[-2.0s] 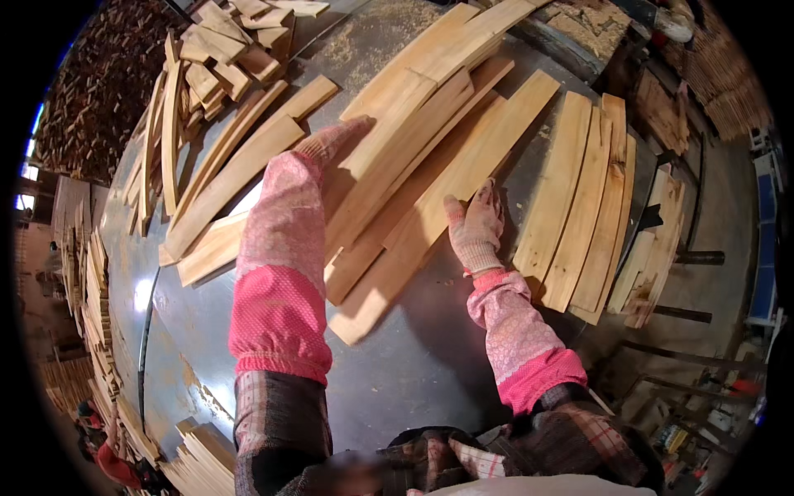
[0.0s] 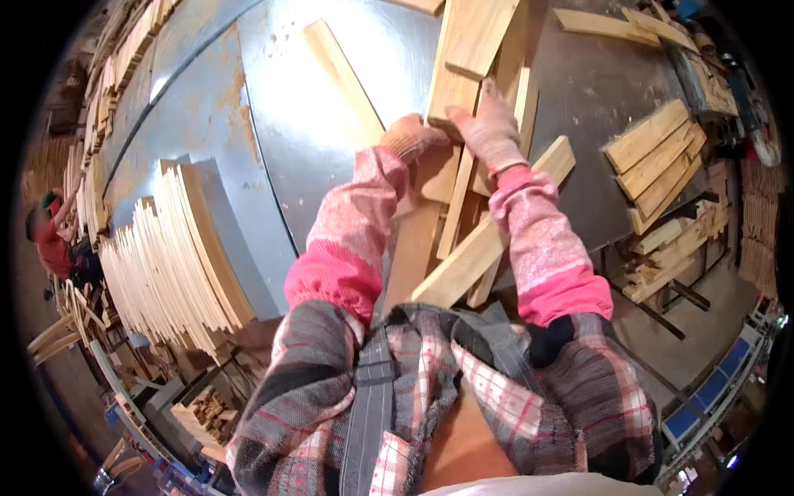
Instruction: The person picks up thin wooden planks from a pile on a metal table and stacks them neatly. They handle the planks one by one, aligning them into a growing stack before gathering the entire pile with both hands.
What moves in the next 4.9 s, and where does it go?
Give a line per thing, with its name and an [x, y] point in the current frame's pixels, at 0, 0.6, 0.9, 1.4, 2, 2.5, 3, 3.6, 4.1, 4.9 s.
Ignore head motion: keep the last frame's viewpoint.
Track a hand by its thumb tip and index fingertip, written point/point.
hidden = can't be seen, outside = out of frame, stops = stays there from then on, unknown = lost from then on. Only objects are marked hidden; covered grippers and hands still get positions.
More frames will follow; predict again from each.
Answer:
bundle of wooden planks: [465, 62] [443, 97] [448, 65] [405, 88] [260, 200] [250, 262] [222, 230] [209, 245] [210, 237] [210, 237]
pale wooden plank: [345, 84] [345, 84] [345, 84] [345, 84] [345, 84] [345, 84] [345, 84] [345, 84] [345, 84] [226, 237]
long wooden plank: [412, 248] [411, 242] [413, 252] [380, 178] [380, 178] [380, 178] [380, 178] [390, 202] [312, 151] [242, 234]
long curved wooden plank: [488, 238] [488, 238] [488, 238] [488, 238] [488, 238] [488, 238] [488, 238] [488, 238] [488, 238] [574, 215]
left hand: [448, 148]/[437, 140] [436, 177]/[407, 180] [430, 150]/[419, 141] [429, 175]/[422, 168] [313, 267]/[285, 251] [246, 270]/[246, 258] [260, 235]/[218, 226] [238, 246]/[213, 228] [240, 248]/[212, 230] [240, 232]/[218, 209]
right hand: [445, 113]/[489, 84] [468, 132]/[490, 99] [419, 94]/[474, 73] [431, 118]/[428, 111] [315, 202]/[297, 210] [287, 257]/[290, 269] [303, 259]/[321, 262] [382, 268]/[412, 223] [317, 217]/[341, 165] [525, 228]/[565, 230]

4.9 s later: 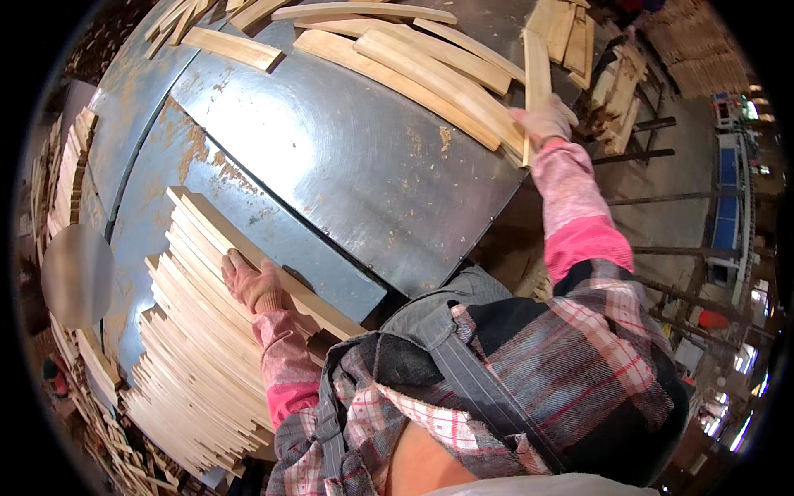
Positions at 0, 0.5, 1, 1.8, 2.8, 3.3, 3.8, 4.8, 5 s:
long wooden plank: [267, 257] [250, 258] [250, 258] [250, 258] hidden hidden hidden hidden hidden
long curved wooden plank: [537, 87] [501, 67] [501, 67] [501, 67] [501, 67] [501, 67] [483, 68] [461, 93] outside
light wooden plank: [443, 84] [431, 81] [334, 195] [301, 167] [261, 243] hidden hidden hidden hidden
tan wooden plank: [395, 81] [395, 81] [395, 81] [343, 173] [272, 234] hidden hidden hidden hidden
wide wooden plank: [434, 50] [434, 50] [434, 50] [407, 49] [282, 232] [256, 215] hidden hidden hidden
curved wooden plank: hidden hidden [481, 92] [481, 92] [481, 92] [430, 100] [284, 224] [277, 237] [259, 229]
left hand: [261, 262]/[229, 250] [324, 201]/[294, 187] [346, 187]/[337, 193] [345, 174]/[321, 177] [292, 254]/[252, 251] [345, 171]/[317, 171] [281, 240]/[256, 239] [274, 248]/[258, 254] [273, 239]/[248, 241]
right hand: [510, 117]/[537, 107] [494, 138]/[500, 92] [423, 184]/[422, 138] [462, 80]/[459, 46] [343, 272]/[340, 254] [429, 171]/[430, 148] [537, 117]/[542, 99] [512, 161]/[506, 152] [472, 26]/[470, 24]

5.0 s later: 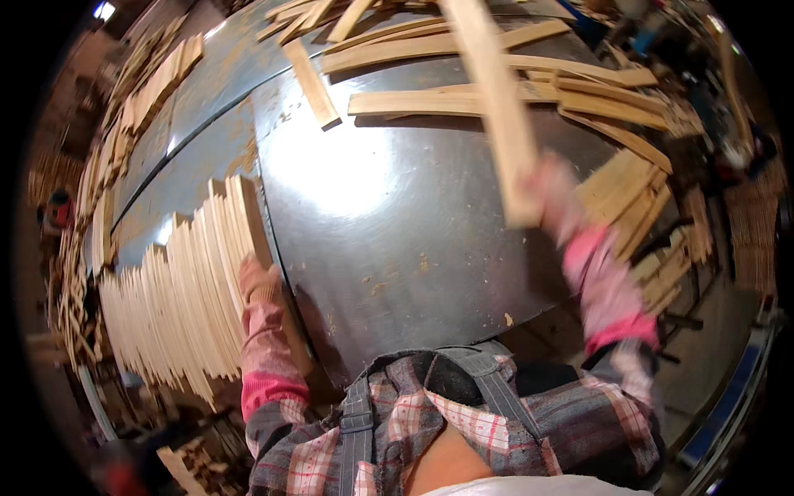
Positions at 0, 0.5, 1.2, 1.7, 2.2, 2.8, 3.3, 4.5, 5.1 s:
long curved wooden plank: [496, 99] [555, 61] [555, 61] [555, 61] hidden hidden hidden hidden hidden
short wooden plank: [311, 84] [311, 84] [315, 98] [308, 183] [271, 186] [274, 187] [277, 191] [286, 223] hidden
pair of wooden planks: [428, 103] [439, 102] [428, 105] [331, 214] [289, 226] [292, 227] [297, 225] [308, 230] hidden
broad wooden plank: [397, 51] [397, 51] [397, 51] [397, 51] [397, 51] [419, 112] [451, 181] [335, 254] [276, 254]
narrow wooden plank: hidden hidden hidden [415, 28] [415, 28] [425, 58] [471, 140] [473, 192] [451, 197]
left hand: [271, 264]/[254, 252] [307, 162]/[292, 157] [321, 163]/[309, 158] [353, 227]/[321, 221] [309, 234]/[269, 226] [307, 238]/[268, 229] [304, 224]/[271, 217] [332, 240]/[312, 226] [261, 251]/[282, 240]
right hand: [517, 176]/[521, 170] [478, 119]/[464, 83] [473, 130]/[467, 110] [368, 253]/[369, 242] [360, 48]/[370, 42] [380, 100]/[383, 86] [451, 199]/[466, 168] [449, 252]/[471, 224] [459, 264]/[455, 238]

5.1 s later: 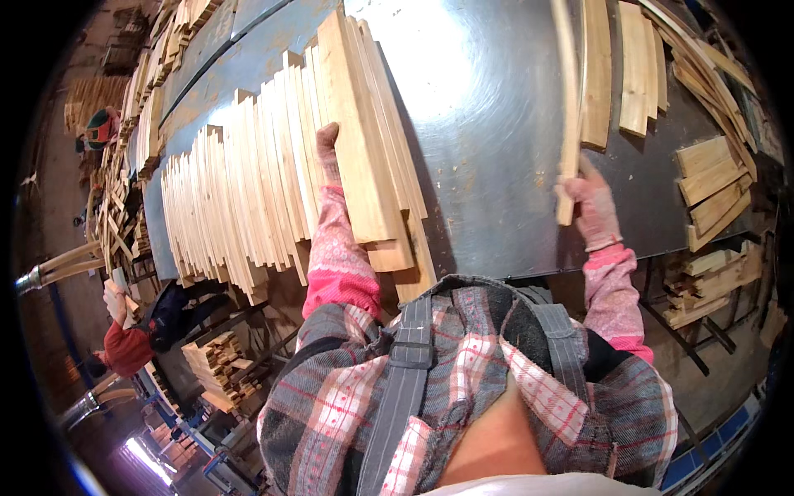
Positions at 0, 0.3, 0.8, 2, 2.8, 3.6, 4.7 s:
narrow wooden plank: [569, 105] [401, 142] [388, 132] [391, 99] [289, 148] hidden hidden
left hand: [337, 125]/[364, 116] [376, 146]/[352, 141] [392, 156]/[360, 127] [417, 173]/[379, 145] [293, 178]/[269, 164] [596, 49]/[572, 28] [638, 60]/[616, 45]
right hand: [564, 181]/[560, 152] [423, 219]/[426, 195] [542, 117]/[578, 107] [390, 142]/[420, 125] [495, 67]/[511, 53] [637, 95]/[662, 96] [633, 82]/[655, 82]

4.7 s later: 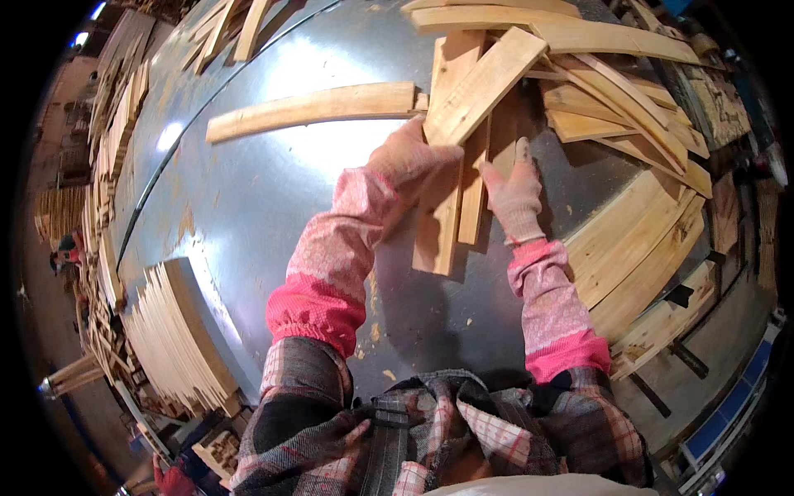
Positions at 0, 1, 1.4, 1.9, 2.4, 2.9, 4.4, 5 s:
bunch of thin wooden planks: [453, 174] [312, 336] [315, 346] [328, 347] [331, 352] [309, 355] [205, 330] [205, 370]
slender wooden plank: [486, 87] [318, 331] [289, 298] [304, 316] [321, 310] [301, 334] hidden hidden
notched wooden plank: [310, 107] [310, 107] [310, 107] [310, 107] [310, 107] [310, 107] [216, 214] [220, 343]
left hand: [462, 154]/[440, 129] [317, 335]/[325, 326] [283, 297]/[289, 290] [273, 297]/[296, 288] [310, 258]/[308, 261] [319, 336]/[284, 307] [233, 341]/[210, 333] [259, 331]/[259, 312]
right hand: [480, 167]/[523, 142] [350, 348]/[360, 328] [343, 364]/[358, 330] [349, 363]/[363, 338] [353, 356]/[364, 339] [348, 382]/[365, 359] [259, 256]/[277, 221] [275, 396]/[270, 363]

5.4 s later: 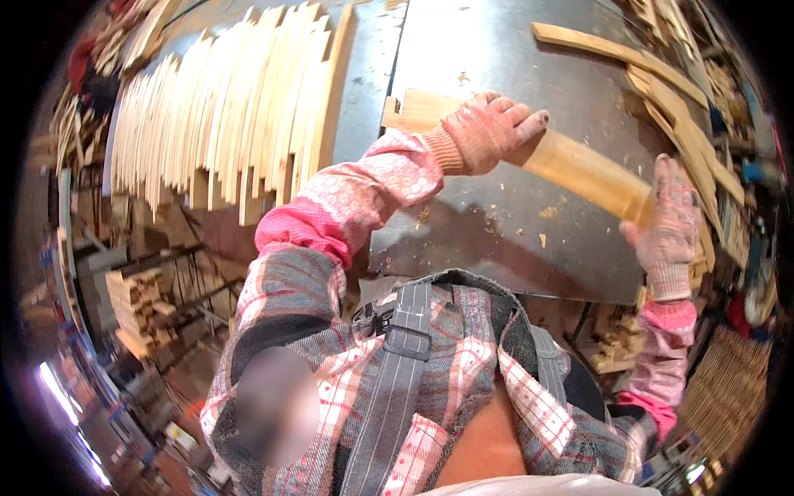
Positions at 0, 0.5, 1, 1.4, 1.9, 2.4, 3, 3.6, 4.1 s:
notched wooden plank: [540, 151] [690, 281] [641, 365] [650, 356] [650, 356] hidden hidden hidden hidden
thin curved wooden strip: hidden hidden hidden hidden [624, 83] [569, 63] [586, 15] outside hidden
loose pile of wooden planks: hidden [670, 131] [670, 131] [670, 131] [670, 131] [670, 131] [670, 131] [658, 133] [618, 147]
left hand: [501, 133]/[536, 109] [574, 134]/[592, 97] [599, 196]/[609, 175] [599, 143]/[600, 115] [616, 113]/[618, 87] [557, 61]/[542, 36] [581, 18]/[576, 13] [651, 99]/[639, 81] [598, 144]/[592, 108]
right hand: [633, 221]/[660, 158] [613, 326]/[638, 331] [635, 345]/[629, 348] [658, 327]/[657, 336] [653, 281]/[660, 296] [662, 197]/[651, 191] [658, 200]/[656, 192] [669, 182]/[667, 177] [607, 167]/[601, 162]

